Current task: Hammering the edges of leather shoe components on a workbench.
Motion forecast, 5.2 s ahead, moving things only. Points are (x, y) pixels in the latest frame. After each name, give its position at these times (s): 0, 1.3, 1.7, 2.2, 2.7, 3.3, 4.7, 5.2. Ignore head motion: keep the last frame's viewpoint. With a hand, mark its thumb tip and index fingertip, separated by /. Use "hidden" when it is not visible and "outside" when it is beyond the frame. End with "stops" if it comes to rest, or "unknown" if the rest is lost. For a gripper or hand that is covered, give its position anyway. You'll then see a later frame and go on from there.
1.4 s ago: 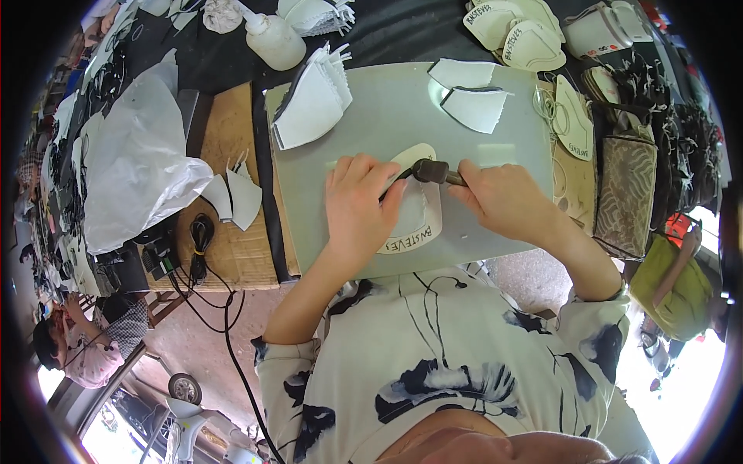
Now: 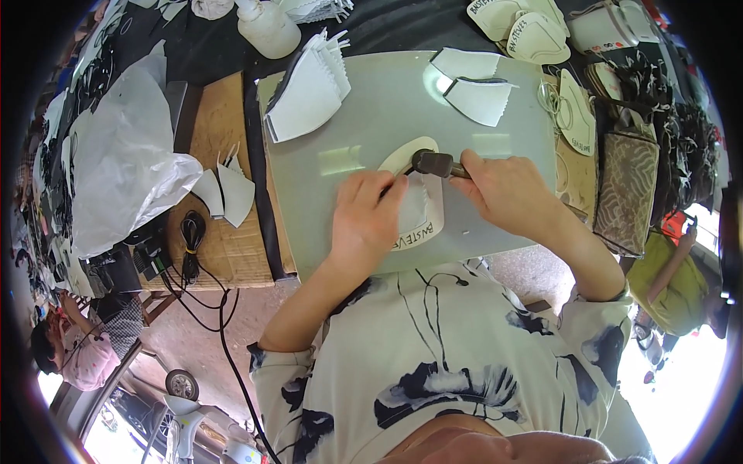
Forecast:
wooden-handled hammer: (457, 169) (458, 176) (449, 188) (444, 197) (470, 161) (435, 196) (438, 201) (432, 205)
white leather piece with black edge: (412, 201) (410, 204) (413, 205) (413, 210) (411, 203) (411, 211) (407, 216) (403, 218)
left hand: (393, 200)/(399, 178) (389, 209)/(393, 185) (392, 211)/(397, 190) (388, 216)/(394, 196) (382, 218)/(390, 200) (386, 218)/(390, 199) (374, 229)/(380, 211) (370, 230)/(372, 211)
right hand: (456, 182)/(478, 174) (451, 192)/(477, 188) (442, 201)/(469, 194) (443, 203)/(469, 195) (464, 178)/(486, 172) (432, 207)/(460, 197) (433, 212)/(459, 202) (431, 220)/(453, 205)

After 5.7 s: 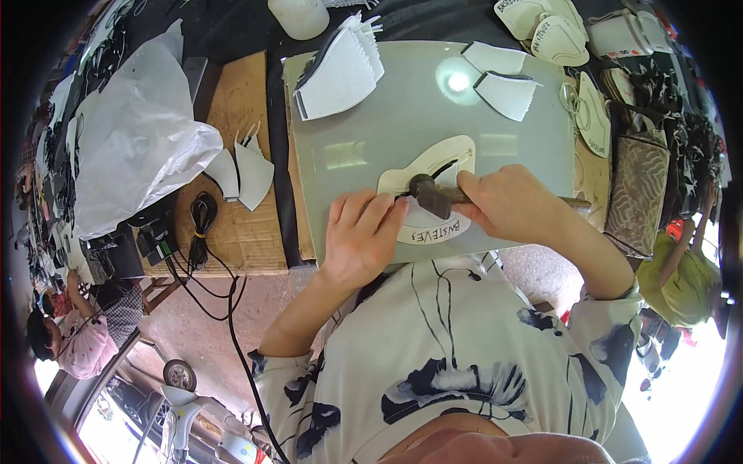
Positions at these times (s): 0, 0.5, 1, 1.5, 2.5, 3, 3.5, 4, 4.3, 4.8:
wooden-handled hammer: (457, 196) (453, 194) (442, 197) (432, 198) (473, 171) (478, 146) (476, 150) (494, 144) (477, 169) (487, 147)
white leather piece with black edge: (430, 206) (428, 208) (422, 210) (415, 210) (435, 198) (424, 199) (428, 204) (440, 166) (270, 147) (246, 170)
left hand: (394, 220)/(401, 203) (386, 215)/(397, 200) (384, 209)/(380, 197) (382, 209)/(375, 197) (400, 213)/(400, 178) (424, 174)/(432, 151) (435, 183)/(437, 175) (431, 144)/(431, 116) (272, 137)/(275, 126) (241, 149)/(240, 143)
right hand: (456, 208)/(480, 195) (455, 210)/(475, 191) (439, 210)/(462, 196) (429, 211)/(453, 200) (469, 179)/(492, 180) (462, 137)/(469, 150) (458, 132)/(469, 144) (449, 147)/(471, 126) (449, 155)/(455, 154) (471, 125)/(467, 132)

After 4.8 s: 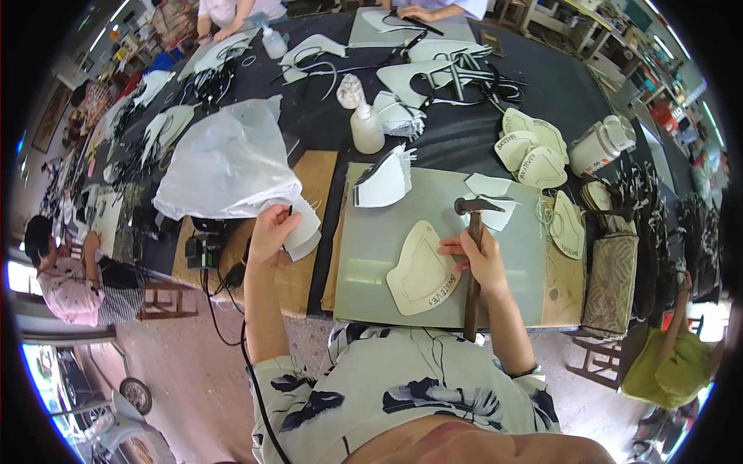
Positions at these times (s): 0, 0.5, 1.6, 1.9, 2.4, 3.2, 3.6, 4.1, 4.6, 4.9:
wooden-handled hammer: (475, 249) (513, 251) (515, 256) (514, 257) (516, 259) (477, 276) (482, 281) (470, 290) (486, 278) (485, 280)
white leather piece with black edge: (382, 182) (382, 182) (382, 182) (382, 182) (382, 182) (391, 182) (393, 182) (415, 239) (427, 271) (430, 268)
white leather piece with black edge: (499, 213) (499, 213) (491, 208) (489, 205) stops
left hand: (302, 215)/(302, 211) (437, 229)/(433, 217) (479, 215)/(481, 195) (475, 211)/(480, 192) (471, 215)/(473, 204) (384, 190)/(379, 176) (385, 170)/(380, 163) (412, 224)/(407, 221) (428, 273)/(424, 244) (428, 271)/(418, 240)
right hand: (464, 232)/(462, 238) (511, 227)/(503, 230) (520, 224)/(513, 231) (519, 225)/(510, 231) (522, 225)/(513, 229) (464, 260)/(455, 260) (469, 264)/(460, 265) (456, 274)/(443, 271) (476, 258)/(470, 263) (475, 258)/(469, 264)

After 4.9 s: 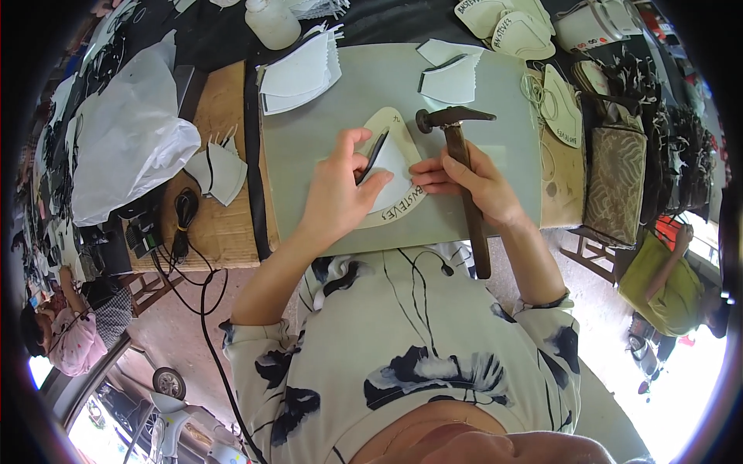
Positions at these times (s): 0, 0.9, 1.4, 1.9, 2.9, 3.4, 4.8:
wooden-handled hammer: (464, 180) (450, 181) (450, 181) (452, 187) (454, 138) (449, 148) (445, 153)
cream card template with lettering: (389, 174) (389, 174) (389, 174) (385, 165) (410, 159) stops
left hand: (387, 177)/(367, 139) (365, 184)/(346, 151) (364, 186)/(351, 157) (383, 198)/(376, 186) (343, 173)/(344, 156) (379, 145)/(376, 135) (385, 158)/(395, 143)
right hand: (447, 153)/(440, 160) (431, 167)/(419, 162) (429, 168)/(419, 164) (435, 171)/(423, 166) (437, 134)/(453, 136) (432, 155)/(455, 156) (437, 158)/(462, 155)

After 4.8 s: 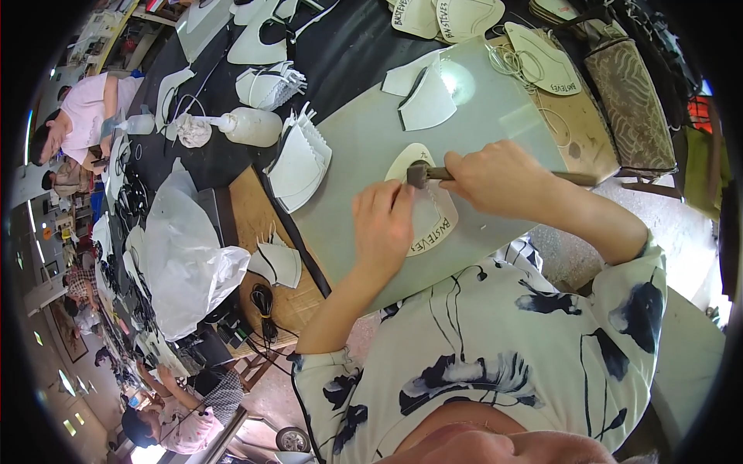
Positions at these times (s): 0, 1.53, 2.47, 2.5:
wooden-handled hammer: (450, 174) (457, 162) (487, 144) (487, 144)
white leather piece with black edge: (424, 209) (422, 210) (381, 178) (380, 177)
left hand: (406, 199)/(406, 183) (403, 200)/(411, 184) (374, 181)/(344, 156) (372, 182)/(340, 155)
right hand: (447, 181)/(468, 167) (456, 173)/(478, 165) (433, 200)/(425, 180) (434, 199)/(427, 180)

